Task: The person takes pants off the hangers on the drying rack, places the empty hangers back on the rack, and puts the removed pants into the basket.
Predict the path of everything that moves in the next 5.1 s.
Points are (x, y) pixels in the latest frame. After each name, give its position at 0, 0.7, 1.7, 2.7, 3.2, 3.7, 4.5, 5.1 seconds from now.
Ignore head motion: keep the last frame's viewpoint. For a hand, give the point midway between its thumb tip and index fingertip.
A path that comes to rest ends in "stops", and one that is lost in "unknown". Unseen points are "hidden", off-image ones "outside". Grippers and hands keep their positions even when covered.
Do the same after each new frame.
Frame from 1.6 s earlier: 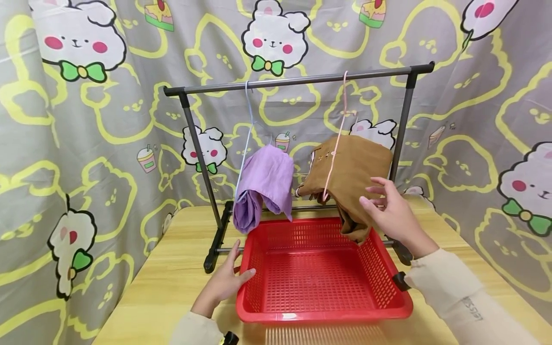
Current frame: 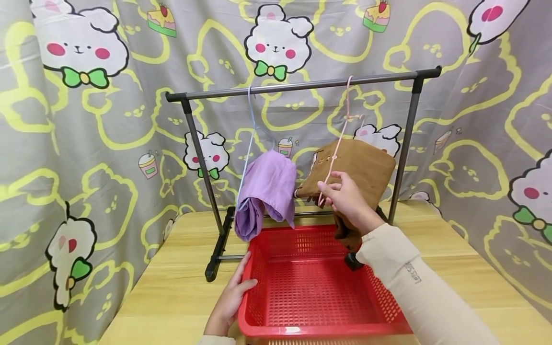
brown pants: (354, 172) (344, 174) (335, 181) (336, 180) (337, 177) (338, 176) (348, 177) (348, 176)
pink hanger: (338, 147) (349, 144) (351, 137) (351, 135) (351, 132) (352, 131) (357, 132) (357, 130)
right hand: (325, 179) (341, 183) (367, 170) (374, 169) (377, 167) (380, 165) (388, 165) (391, 162)

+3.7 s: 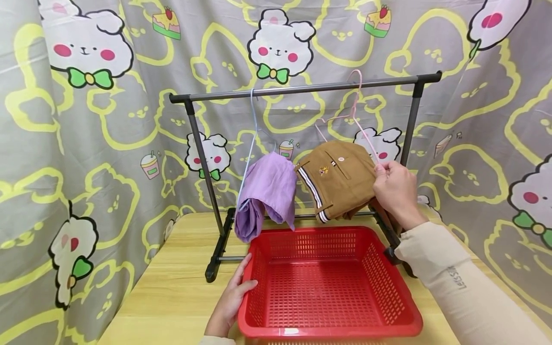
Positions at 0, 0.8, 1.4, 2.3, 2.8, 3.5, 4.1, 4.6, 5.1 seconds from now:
brown pants: (339, 178) (346, 180) (346, 179) (347, 181) (350, 182) (351, 187) (352, 190) (351, 194) (350, 199)
pink hanger: (353, 134) (358, 135) (358, 133) (357, 134) (358, 134) (359, 137) (358, 141) (355, 145) (352, 148)
left hand: (253, 268) (250, 263) (254, 252) (271, 238) (287, 223) (305, 209) (312, 205) (319, 202) (320, 196)
right hand: (380, 168) (389, 169) (392, 166) (394, 169) (399, 172) (401, 176) (402, 179) (401, 182) (400, 186)

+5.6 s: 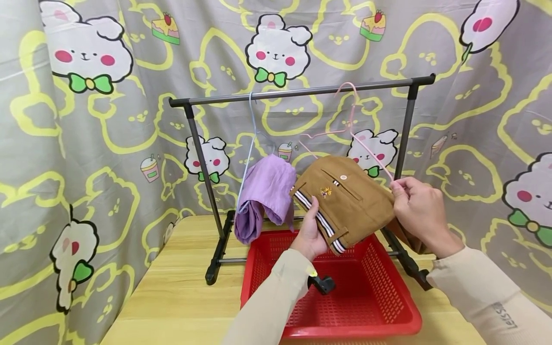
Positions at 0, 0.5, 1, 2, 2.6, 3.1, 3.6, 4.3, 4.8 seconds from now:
left hand: (327, 199) (335, 202) (340, 203) (343, 192) (341, 191) (338, 187) stops
right hand: (396, 186) (398, 186) (399, 188) (398, 190) (394, 189) (400, 193) (392, 197) stops

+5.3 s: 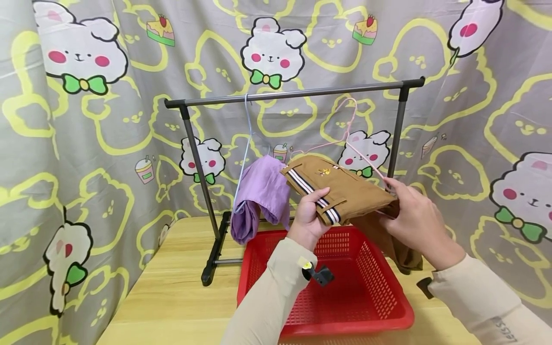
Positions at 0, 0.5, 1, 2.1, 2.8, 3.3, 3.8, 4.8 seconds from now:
brown pants: (345, 194) (345, 194) (340, 190) (336, 184) (333, 183) stops
pink hanger: (344, 159) (345, 162) (343, 161) (348, 158) (349, 157) (352, 157) stops
left hand: (331, 186) (332, 185) (326, 185) (315, 180) (312, 182) (311, 181) (310, 179) (307, 179)
right hand: (387, 198) (388, 199) (387, 199) (390, 200) (383, 199) (384, 202) (386, 204) (398, 203)

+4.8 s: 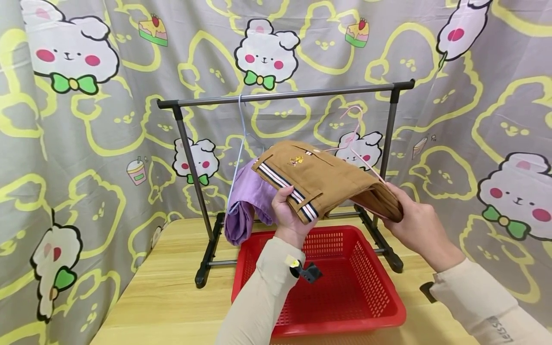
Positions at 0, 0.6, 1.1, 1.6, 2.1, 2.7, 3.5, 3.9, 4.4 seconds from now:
brown pants: (325, 181) (324, 182) (317, 176) (318, 179) (320, 184) (320, 191) (327, 202) (328, 207) (330, 212)
pink hanger: (349, 159) (348, 161) (365, 164) (363, 166) (361, 169) (354, 174) (358, 171) stops
left hand: (301, 179) (299, 180) (286, 177) (283, 178) (286, 181) (286, 184) (292, 191) (296, 195) (299, 199)
right hand: (389, 203) (390, 202) (404, 210) (413, 211) (410, 215) (414, 204) (415, 199) stops

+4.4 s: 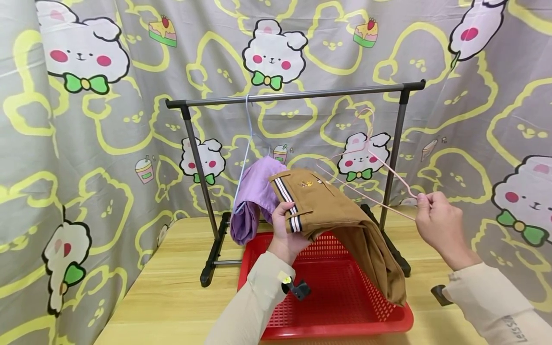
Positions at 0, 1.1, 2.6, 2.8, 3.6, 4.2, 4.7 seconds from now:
brown pants: (336, 214) (339, 228) (338, 239) (337, 243) (327, 249) (323, 256) (318, 262)
left hand: (305, 200) (313, 215) (316, 228) (313, 231) (309, 235) (301, 243) (292, 237)

